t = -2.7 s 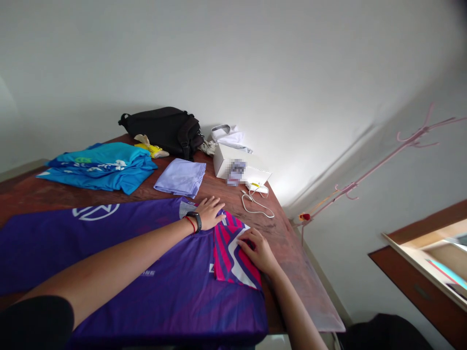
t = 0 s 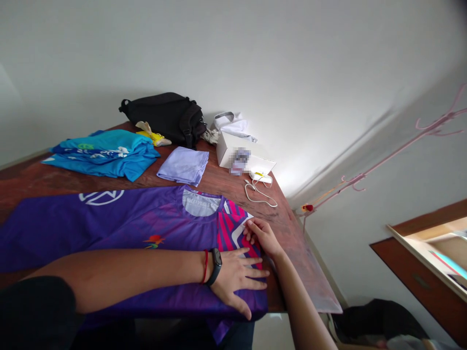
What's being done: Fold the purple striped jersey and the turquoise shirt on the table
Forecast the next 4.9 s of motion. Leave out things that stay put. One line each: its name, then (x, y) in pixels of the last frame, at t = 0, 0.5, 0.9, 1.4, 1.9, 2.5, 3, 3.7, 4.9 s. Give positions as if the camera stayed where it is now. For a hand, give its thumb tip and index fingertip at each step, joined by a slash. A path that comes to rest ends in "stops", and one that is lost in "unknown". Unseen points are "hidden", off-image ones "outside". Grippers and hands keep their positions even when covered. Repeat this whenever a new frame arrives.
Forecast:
purple jersey with pink striped sleeve: (161, 249) (161, 250) (162, 251) (165, 249) (164, 250) (174, 250) (170, 258) (167, 261) (171, 266)
left hand: (256, 322)/(271, 287) (254, 323)/(270, 289) (253, 322)/(271, 290) (258, 291)/(267, 275) (241, 266)/(243, 225) (205, 264)/(217, 225) (75, 266)/(96, 238) (30, 237)/(24, 217) outside
right hand: (248, 221)/(246, 228) (248, 221)/(245, 227) (248, 221)/(243, 226) (248, 226)/(241, 219) (250, 224)/(255, 213) (258, 219)/(266, 211) (247, 225)/(245, 214) (118, 265)/(121, 235) (90, 340)/(50, 337)

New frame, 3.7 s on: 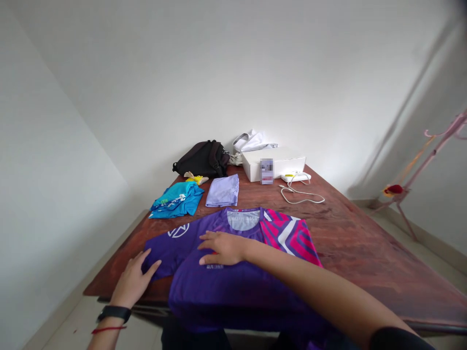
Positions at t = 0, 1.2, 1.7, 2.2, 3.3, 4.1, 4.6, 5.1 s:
purple jersey with pink striped sleeve: (232, 270) (235, 272) (234, 269) (236, 267) (236, 270) (248, 271) stops
left hand: (156, 260)/(150, 250) (141, 259)/(142, 253) (150, 251)/(151, 236) (142, 260)/(138, 252) (141, 272)/(144, 267) (200, 271)/(196, 276) (192, 274)/(200, 269) (186, 247)/(196, 243)
right hand: (200, 268)/(197, 251) (199, 320)/(180, 315) (180, 319)/(169, 291) (181, 319)/(170, 295) (180, 312)/(171, 281) (197, 238)/(199, 239) (195, 256)/(197, 240) (197, 257)/(197, 241)

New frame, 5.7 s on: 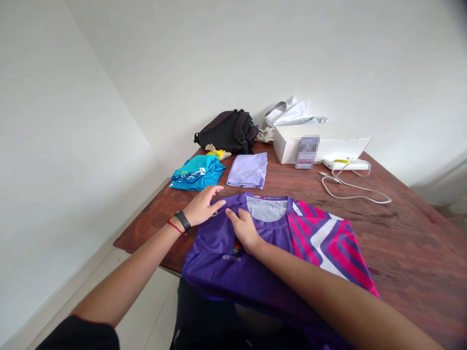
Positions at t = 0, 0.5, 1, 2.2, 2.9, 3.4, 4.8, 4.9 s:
purple jersey with pink striped sleeve: (270, 262) (270, 264) (266, 261) (260, 261) (256, 262) (251, 262) (239, 262) (247, 259)
left hand: (223, 203)/(225, 191) (199, 250)/(215, 227) (193, 254)/(201, 225) (204, 212)/(210, 202) (212, 208)/(211, 209) (206, 212)/(204, 206) (216, 247)/(220, 225) (227, 245)/(231, 225)
right hand: (225, 208)/(225, 217) (224, 211)/(225, 220) (225, 212)/(230, 217) (227, 214)/(228, 218) (213, 261)/(229, 244) (230, 245)/(240, 247) (232, 210)/(233, 207) (262, 221)/(261, 215)

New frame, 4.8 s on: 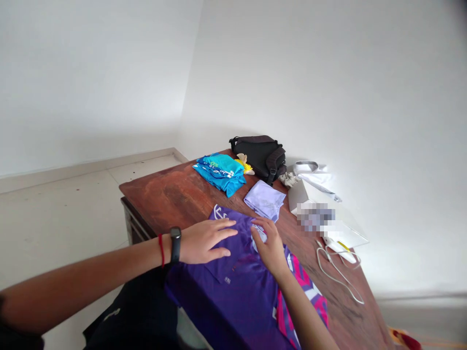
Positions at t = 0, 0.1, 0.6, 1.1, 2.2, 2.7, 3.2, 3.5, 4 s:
purple jersey with pink striped sleeve: (241, 282) (243, 282) (247, 290) (249, 297) (251, 291) (242, 299) (258, 326) (266, 283) (263, 275)
left hand: (228, 255)/(237, 236) (232, 258)/(242, 241) (231, 266)/(242, 240) (232, 237)/(238, 223) (175, 289)/(173, 282) unknown
right hand: (253, 230)/(251, 226) (273, 256)/(270, 249) (284, 316)/(287, 289) outside outside outside outside/(350, 345) (354, 339)/(347, 324) outside

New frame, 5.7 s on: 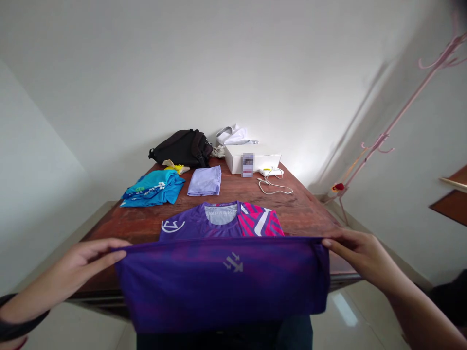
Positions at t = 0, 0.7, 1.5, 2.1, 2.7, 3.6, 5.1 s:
purple jersey with pink striped sleeve: (223, 267) (224, 248) stops
left hand: (130, 247)/(135, 243) (169, 209)/(167, 210) (177, 202)/(177, 203) (217, 226)/(218, 211) (193, 240)/(194, 221) (227, 222)/(227, 210) (160, 287)/(174, 266)
right hand: (321, 242)/(319, 245) (265, 202)/(266, 207) (266, 199)/(267, 202) (238, 217)/(239, 204) (258, 225)/(260, 212) (231, 219)/(230, 209) (296, 281)/(279, 257)

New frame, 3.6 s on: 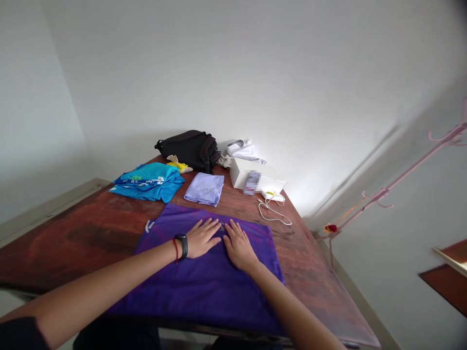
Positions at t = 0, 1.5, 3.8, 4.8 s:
purple jersey with pink striped sleeve: (204, 270) (208, 271) (208, 269) (215, 268)
left hand: (220, 240)/(222, 226) (125, 301)/(150, 279) (169, 204)/(167, 202) (189, 255)/(191, 235)
right hand: (225, 238)/(226, 226) (282, 334)/(268, 298) unknown

